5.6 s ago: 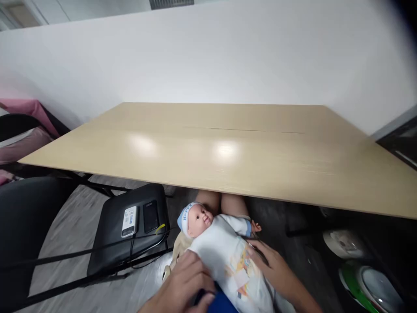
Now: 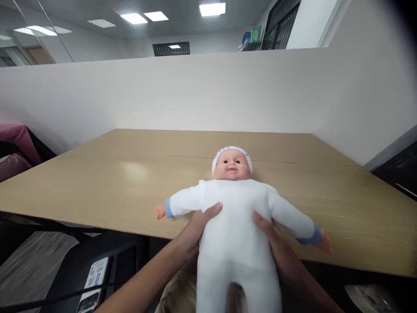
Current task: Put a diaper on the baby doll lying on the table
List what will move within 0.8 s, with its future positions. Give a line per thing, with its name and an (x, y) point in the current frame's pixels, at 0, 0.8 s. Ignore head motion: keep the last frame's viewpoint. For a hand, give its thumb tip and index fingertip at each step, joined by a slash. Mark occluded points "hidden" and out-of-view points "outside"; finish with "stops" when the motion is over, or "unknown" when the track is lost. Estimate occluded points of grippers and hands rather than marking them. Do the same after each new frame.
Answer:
baby doll in white outfit: (236, 230) (225, 162)
left hand: (221, 203)/(224, 198) (215, 154)/(224, 162)

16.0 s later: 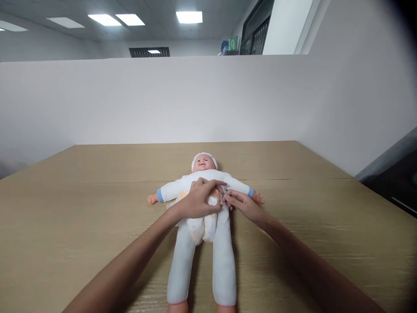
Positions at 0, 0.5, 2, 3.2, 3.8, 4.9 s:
left hand: (219, 205)/(228, 187) (219, 206)/(228, 182) (217, 198)/(225, 181) (166, 205)/(159, 216) (180, 191)/(176, 204) (195, 191)/(189, 201)
right hand: (225, 196)/(228, 205) (220, 196)/(225, 205) (221, 195)/(223, 204) (175, 214)/(176, 210) (176, 203)/(176, 188) (198, 166)/(186, 176)

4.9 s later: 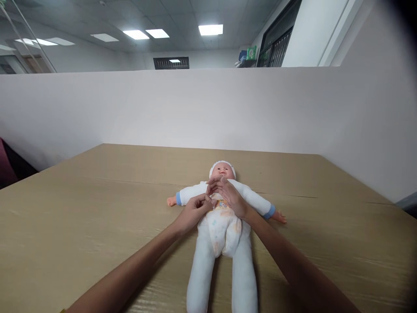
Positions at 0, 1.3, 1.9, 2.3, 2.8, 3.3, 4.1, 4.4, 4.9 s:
white diaper with orange print: (223, 228) (221, 230) (223, 229) (222, 230) (221, 232) (222, 235) stops
left hand: (217, 201)/(209, 210) (217, 278)/(212, 275) (216, 253)/(213, 254) (214, 253)/(210, 252) (220, 257)/(208, 240) (220, 257)/(218, 243) (219, 256)/(219, 241) (217, 252)/(218, 237) (219, 257)/(221, 246)
right hand: (223, 177)/(209, 185) (238, 296)/(232, 304) (228, 261)/(230, 254) (225, 259)/(230, 250) (231, 254)/(242, 244) (230, 250)/(236, 252) (230, 249)/(236, 248) (233, 252)/(243, 241) (230, 250)/(235, 256)

